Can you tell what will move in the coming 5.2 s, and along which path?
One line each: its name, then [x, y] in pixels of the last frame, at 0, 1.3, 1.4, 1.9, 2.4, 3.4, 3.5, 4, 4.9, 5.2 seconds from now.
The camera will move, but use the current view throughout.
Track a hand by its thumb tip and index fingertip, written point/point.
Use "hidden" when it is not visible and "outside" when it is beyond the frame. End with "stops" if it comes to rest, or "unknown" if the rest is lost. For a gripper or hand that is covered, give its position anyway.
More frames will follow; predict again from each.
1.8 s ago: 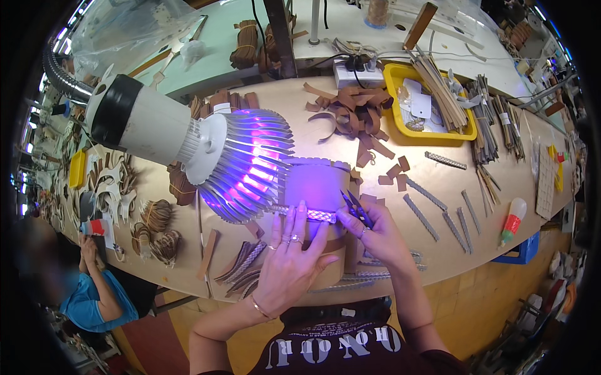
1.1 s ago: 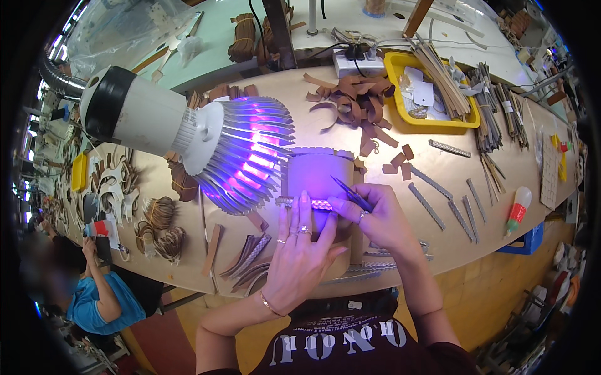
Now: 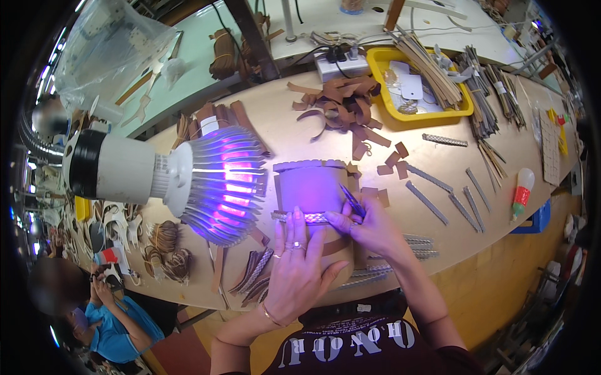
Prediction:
black thread snips: [353, 202] [367, 250] [375, 245] [452, 212] [405, 230] [372, 222] [373, 221] [368, 192] [337, 221] [371, 211]
silver braided strip with brown backing: [305, 217] [284, 251] [261, 260] [254, 276] stops
silver braided strip: hidden hidden hidden hidden hidden hidden hidden hidden [322, 213] [335, 202]
brown backing strip: [334, 247] [334, 247] [334, 247] [334, 247] [334, 247] [321, 247] [321, 246] [320, 214] hidden hidden
left hand: [343, 263]/[319, 226] [277, 260]/[266, 230] [262, 267]/[250, 234] [229, 275]/[222, 259] [244, 252]/[236, 237] [296, 246]/[290, 239] [296, 245]/[290, 237] [296, 215]/[281, 198] [295, 211]/[287, 191] [266, 207]/[259, 186]
right hand: [327, 216]/[346, 219] [335, 260]/[333, 252] [346, 256]/[344, 243] [434, 213]/[434, 205] [398, 239]/[406, 228] [350, 240]/[357, 221] [349, 240]/[357, 225] [357, 206]/[366, 204] [351, 216]/[326, 191] [348, 220]/[346, 191]

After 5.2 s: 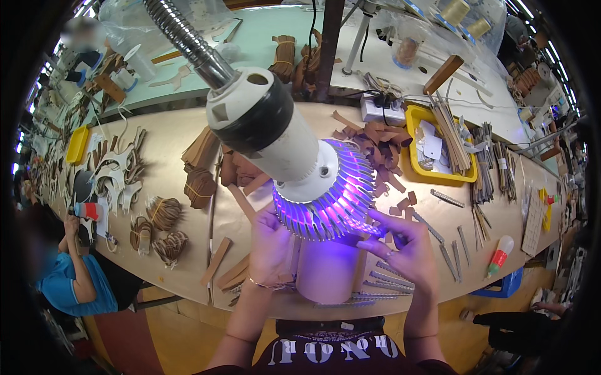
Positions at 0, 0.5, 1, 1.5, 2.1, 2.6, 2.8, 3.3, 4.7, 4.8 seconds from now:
black thread snips: [387, 241] [390, 224] [381, 241] [322, 226] [319, 218] [318, 220] [312, 220] [305, 219] [329, 224] [330, 223]
silver braided strip: [362, 226] [357, 238] [343, 236] [302, 221] [303, 214] [299, 217] [294, 219] hidden [309, 221] [309, 221]
left hand: [298, 215]/[299, 194] [338, 282]/[334, 268] [316, 237]/[309, 231] [295, 227]/[297, 222] [292, 218]/[296, 217] [280, 213]/[286, 211] [282, 215]/[288, 213] [279, 205]/[281, 204] [296, 225]/[293, 224] [294, 224]/[292, 223]
right hand: [366, 244]/[369, 220] [368, 223]/[359, 218] [361, 242]/[361, 237] [324, 235]/[325, 227] [318, 227]/[321, 221] [314, 224]/[319, 220] [313, 228]/[313, 223] [309, 229]/[308, 217] [323, 229]/[324, 219] [323, 230]/[322, 217]

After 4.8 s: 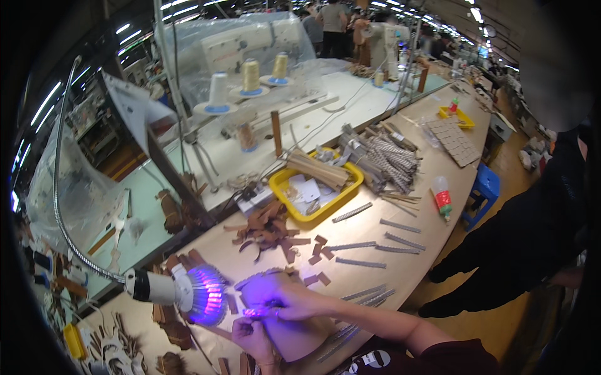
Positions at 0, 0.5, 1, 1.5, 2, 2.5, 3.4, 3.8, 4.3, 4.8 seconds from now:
black thread snips: [269, 305] [265, 306] [285, 297] hidden hidden hidden hidden [294, 290] [300, 289] [305, 292]
silver braided strip: [258, 312] [256, 314] [264, 313] [272, 312] [272, 312] [271, 312] [273, 311] stops
left hand: [255, 321]/[251, 321] [251, 319]/[244, 312] [262, 319]/[248, 310] [265, 319]/[250, 307] [262, 320]/[248, 309] [260, 321]/[248, 310] [281, 326]/[269, 319] [289, 330]/[276, 319] stops
right hand: [267, 312]/[262, 304] [263, 314]/[260, 307] [276, 310]/[272, 308] [279, 310]/[275, 300] [277, 310]/[266, 296] [275, 308]/[269, 298] [268, 311]/[266, 295] [286, 310]/[296, 299] [294, 303]/[306, 302] [297, 306]/[305, 306]

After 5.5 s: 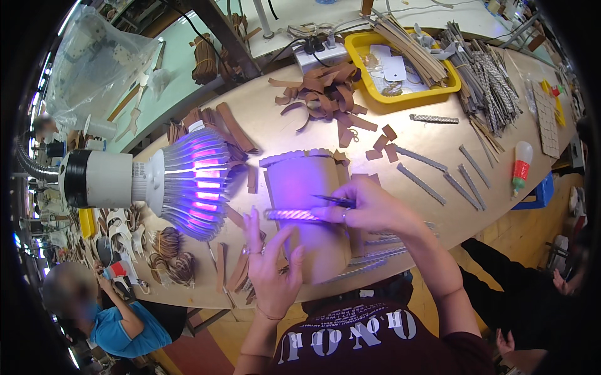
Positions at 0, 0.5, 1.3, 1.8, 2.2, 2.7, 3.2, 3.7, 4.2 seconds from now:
black thread snips: [338, 201] [324, 206] [339, 205] [341, 205] [339, 207] [349, 207] [353, 190] hidden hidden
silver braided strip: [297, 215] [299, 218] [303, 216] [302, 218] [302, 221] [296, 216] [311, 209] [315, 174] [326, 177]
brown backing strip: hidden hidden hidden hidden hidden hidden [313, 216] [319, 177] [330, 180]
left hand: [298, 247]/[286, 228] [320, 256]/[308, 227] [329, 257]/[308, 226] [328, 258]/[307, 226] [329, 260]/[307, 228] [317, 254]/[301, 226] [323, 221]/[323, 200] [330, 177]/[332, 168] [342, 180]/[342, 171]
right hand: [319, 220]/[335, 223] [311, 221]/[324, 214] [325, 222]/[343, 221] [326, 222]/[341, 221] [323, 223]/[338, 223] [320, 225]/[336, 207] [337, 211]/[339, 181] [359, 182]/[340, 177] [362, 173]/[356, 198]

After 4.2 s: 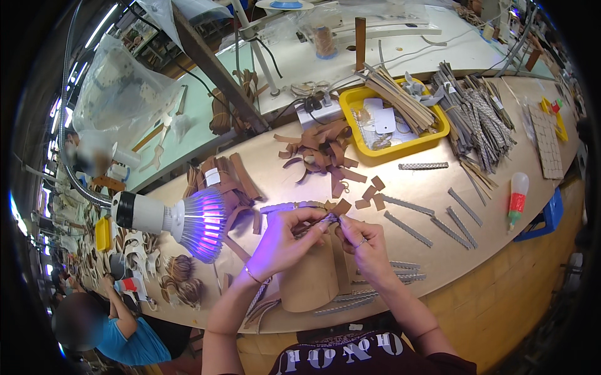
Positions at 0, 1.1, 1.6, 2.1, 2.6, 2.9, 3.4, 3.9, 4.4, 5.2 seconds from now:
black thread snips: hidden [417, 227] [395, 242] hidden hidden hidden [279, 271] [335, 225] [366, 209] [293, 299]
silver braided strip: [316, 223] [259, 296] stops
brown backing strip: [238, 249] [238, 249] [238, 249] [214, 264] [224, 258] [222, 252] [221, 285] [286, 251] [294, 245] [294, 245]
left hand: [325, 227]/[328, 219] [230, 279]/[226, 273] [264, 271]/[257, 265] [253, 260]/[251, 259] [190, 258]/[190, 259] [155, 263]/[157, 266] [222, 274]/[224, 272] [271, 248]/[271, 248] [270, 258]/[268, 255] [270, 265]/[270, 264]
right hand: [343, 221]/[339, 242] [394, 232]/[407, 241] [377, 246]/[380, 239] [284, 284]/[285, 281] [281, 277]/[280, 262] [266, 280]/[267, 262] [266, 288]/[258, 272] [316, 246]/[337, 247] [341, 221]/[347, 210] [303, 299]/[290, 289]

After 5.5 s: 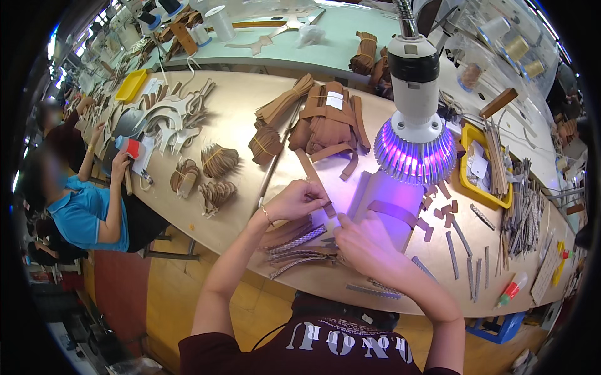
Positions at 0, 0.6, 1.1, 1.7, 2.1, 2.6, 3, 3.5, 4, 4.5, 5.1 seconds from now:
black thread snips: [332, 243] [312, 224] [300, 177] [398, 266] [424, 251] [428, 249] [399, 245] [416, 242] [426, 250] [425, 256] hidden
brown backing strip: [316, 182] [241, 157] [276, 160] [359, 253] [377, 237] [381, 238] [382, 234] [382, 234] [382, 234] [382, 234] hidden
tan leather strip: [264, 215] [264, 215] [264, 215] [264, 215] [264, 215] [264, 215] [264, 215] [267, 211] [275, 207] hidden hidden
left hand: [325, 202]/[326, 203] [212, 137]/[222, 135] [219, 127]/[232, 121] [329, 222]/[340, 221] [342, 217]/[349, 219] [347, 207]/[353, 204] [370, 207]/[366, 202] [267, 215]/[258, 202] [268, 215]/[268, 208] [291, 240]/[283, 212] [278, 217]/[276, 201]
right hand: [343, 248]/[348, 238] [323, 231]/[326, 218] [289, 191]/[294, 176] [381, 288]/[357, 248] [405, 254]/[406, 259] [411, 246]/[416, 244] [386, 240]/[396, 217] [402, 234]/[407, 216] [410, 240]/[419, 224] [410, 253]/[420, 236] [391, 244]/[399, 231]

